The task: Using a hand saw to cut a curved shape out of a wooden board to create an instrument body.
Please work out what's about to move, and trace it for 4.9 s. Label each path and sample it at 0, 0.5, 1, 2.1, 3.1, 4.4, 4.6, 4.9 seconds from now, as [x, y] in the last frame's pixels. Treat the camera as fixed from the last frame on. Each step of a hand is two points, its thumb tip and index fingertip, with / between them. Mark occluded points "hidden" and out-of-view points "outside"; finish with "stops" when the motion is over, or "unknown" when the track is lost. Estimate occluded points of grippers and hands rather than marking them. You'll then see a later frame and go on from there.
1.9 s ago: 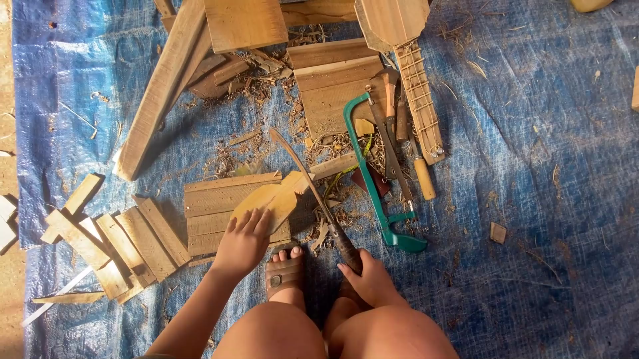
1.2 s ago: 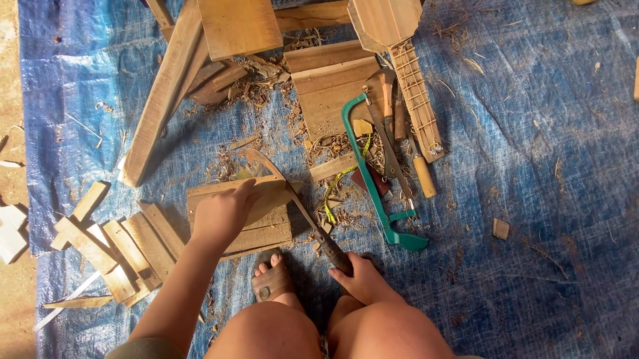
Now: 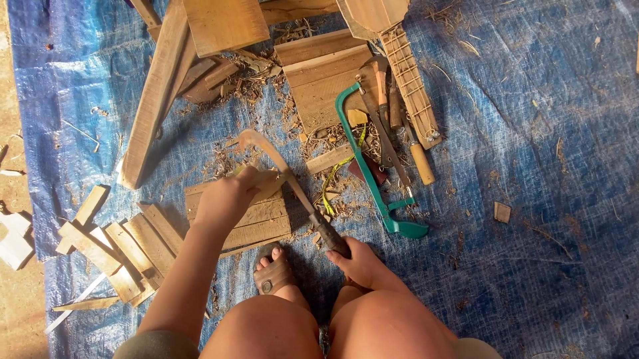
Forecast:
hooked machete with dark handle: [300, 192] [307, 184] [299, 191] [301, 206] [290, 206] [296, 132] [286, 201] [285, 200]
thin rounded wooden cutout with a notched neck: [258, 185] [255, 185] [249, 191] [258, 200] [252, 193] stops
left hand: [255, 191]/[251, 176] [257, 191]/[250, 182] [238, 195]/[230, 190] [256, 198]/[242, 191] [246, 202]/[236, 203] [252, 203]/[240, 206] [250, 204]/[243, 207] [243, 207]/[240, 208]
right hand: [330, 251]/[334, 250] [334, 247]/[336, 247] [328, 251]/[331, 249] [330, 260]/[340, 253] [325, 260]/[333, 255] [335, 235]/[343, 224] [328, 253]/[338, 235] [321, 252]/[328, 247]

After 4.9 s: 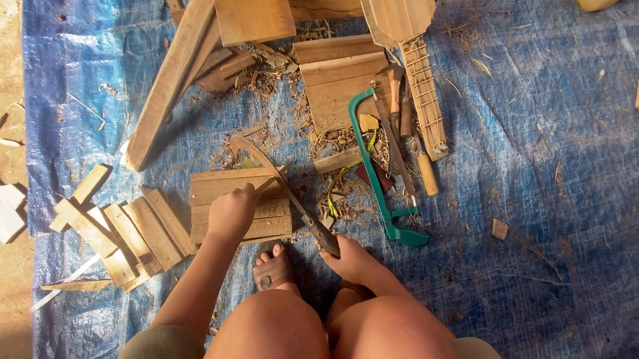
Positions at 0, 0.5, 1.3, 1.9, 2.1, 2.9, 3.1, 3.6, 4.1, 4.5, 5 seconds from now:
hooked machete with dark handle: [292, 195] [313, 134] [300, 172] [306, 200] [305, 203] [306, 194] [307, 196] [308, 196] [303, 186] [305, 189] [359, 107]
thin rounded wooden cutout with a notched neck: [259, 188] [266, 186] [268, 188] [267, 186] [267, 189] [271, 190] [272, 191] [274, 185] stops
left hand: [248, 199]/[246, 199] [262, 195]/[249, 197] [269, 192]/[255, 196] [268, 195]/[251, 200] [270, 193]/[253, 199] [274, 193]/[265, 196] stops
right hand: [325, 251]/[331, 246] [343, 231]/[354, 221] [337, 243]/[344, 238] [347, 254]/[356, 245] [342, 264]/[344, 264] [341, 255]/[352, 240] [339, 256]/[343, 252] [346, 250]/[357, 240] [336, 248]/[350, 232] [344, 245]/[355, 239] [363, 215]/[372, 214]

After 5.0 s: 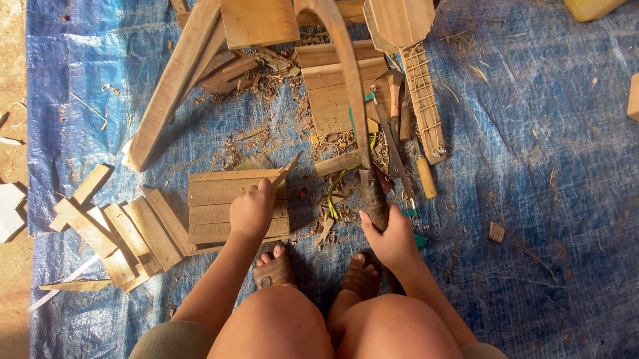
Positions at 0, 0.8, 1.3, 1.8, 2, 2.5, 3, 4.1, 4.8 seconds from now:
hooked machete with dark handle: [358, 110] [302, 198] [299, 191] [291, 150] [301, 195] [293, 194] [297, 196] [304, 198] [308, 199]
thin rounded wooden cutout with a notched neck: [273, 183] [266, 193] [264, 185] [262, 188] [267, 190] [262, 197] [260, 199] [265, 195] [274, 211]
left hand: [274, 192]/[264, 196] [270, 196]/[256, 200] [264, 191]/[248, 197] [266, 190]/[247, 199] [271, 193]/[256, 200] [265, 201]/[249, 209] [267, 202]/[251, 210] [265, 190]/[245, 193] [264, 193]/[251, 185]
right hand: [362, 214]/[370, 214] [336, 261]/[336, 253] [339, 247]/[351, 241] [335, 234]/[344, 224] [335, 252]/[347, 236] [330, 256]/[339, 242] [332, 257]/[333, 247] [335, 249]/[346, 231] [336, 256]/[343, 252]

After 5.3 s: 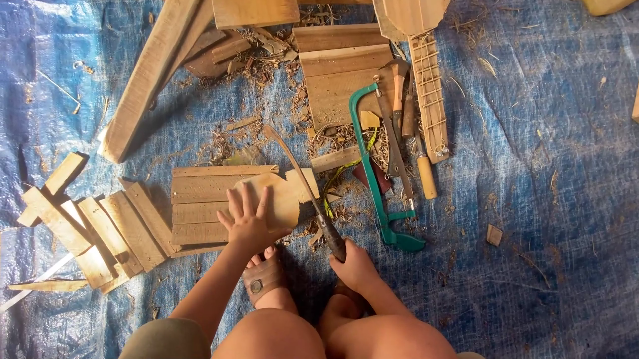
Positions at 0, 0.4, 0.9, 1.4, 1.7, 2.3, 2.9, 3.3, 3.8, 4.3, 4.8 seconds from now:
hooked machete with dark handle: [312, 195] [310, 197] [314, 204] [325, 220] [325, 218] [321, 200] [303, 174] [299, 197] [298, 200] [297, 200] [304, 184]
thin rounded wooden cutout with a notched neck: [273, 199] [277, 200] [277, 201] [276, 201] [276, 201] [261, 192] [251, 176] [252, 178] [246, 179] [250, 180] [251, 178]
left hand: [291, 231]/[266, 187] [293, 228]/[271, 184] [297, 229]/[272, 187] [296, 227]/[270, 187] [294, 227]/[269, 185] [252, 185]/[240, 177] [247, 178]/[236, 168] [241, 183]/[224, 186] [244, 184]/[222, 192] [246, 177]/[229, 186] [247, 177]/[235, 181]
right hand: [332, 255]/[340, 251] [332, 256]/[340, 251] [341, 273]/[348, 271] [350, 292]/[357, 272] [355, 288]/[360, 273] [346, 273]/[351, 268] [332, 251]/[338, 242] [333, 261]/[342, 260] [331, 263]/[341, 261] [330, 265]/[338, 263] [331, 258]/[334, 253]

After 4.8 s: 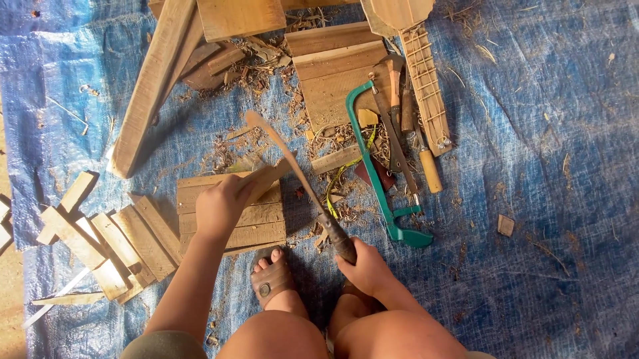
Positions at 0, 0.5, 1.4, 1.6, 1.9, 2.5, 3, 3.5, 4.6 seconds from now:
hooked machete with dark handle: [308, 187] [299, 193] [301, 192] [299, 189] [330, 118] [298, 186] [294, 183] [293, 195] [285, 192]
left hand: [250, 184]/[239, 188] [270, 187]/[252, 193] [268, 184]/[252, 187] [268, 186]/[251, 191] [265, 183]/[247, 190] [263, 192]/[246, 196] [254, 196]/[238, 203] [260, 204]/[248, 207] [252, 198]/[232, 206]
right hand: [337, 260]/[341, 255] [329, 254]/[338, 244] [329, 259]/[328, 255] [332, 255]/[335, 248] [349, 227]/[357, 220] [332, 250]/[339, 239] [332, 249]/[334, 242] [329, 255]/[334, 247] [328, 251]/[335, 236]

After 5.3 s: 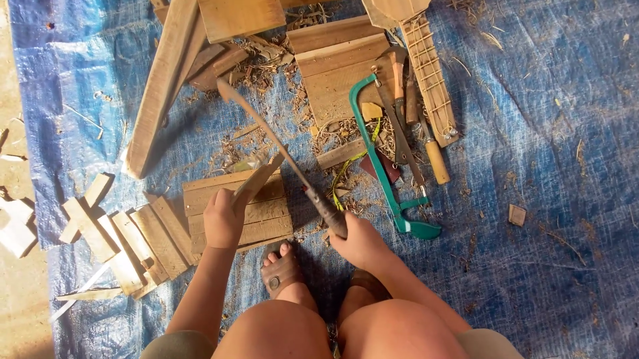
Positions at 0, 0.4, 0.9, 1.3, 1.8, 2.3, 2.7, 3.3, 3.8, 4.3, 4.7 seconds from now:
hooked machete with dark handle: [290, 160] [286, 186] [288, 184] [294, 135] [291, 182] [291, 175] [291, 185] [291, 181] [291, 182] [289, 177] [289, 172]
thin rounded wooden cutout with a notched neck: [250, 186] [250, 187] [253, 186] [253, 184] [255, 185] [254, 183] [254, 185] [259, 179] [259, 177] [261, 173] [262, 168]
left hand: [250, 193]/[234, 198] [253, 192]/[236, 200] [252, 191]/[235, 200] [249, 191]/[232, 200] [250, 190]/[235, 202] [249, 190]/[233, 200] [257, 189]/[241, 200] [257, 189]/[240, 199] [270, 182]/[256, 179] [263, 180]/[253, 183] [263, 174]/[255, 174]
right hand: [330, 234]/[339, 224] [329, 242]/[338, 227] [327, 248]/[326, 240] [338, 222]/[346, 207] [334, 242]/[335, 237] [331, 236]/[336, 230] [333, 240]/[338, 232] [336, 238]/[345, 223] [332, 237]/[343, 225] [332, 232]/[342, 219] [332, 229]/[340, 216]

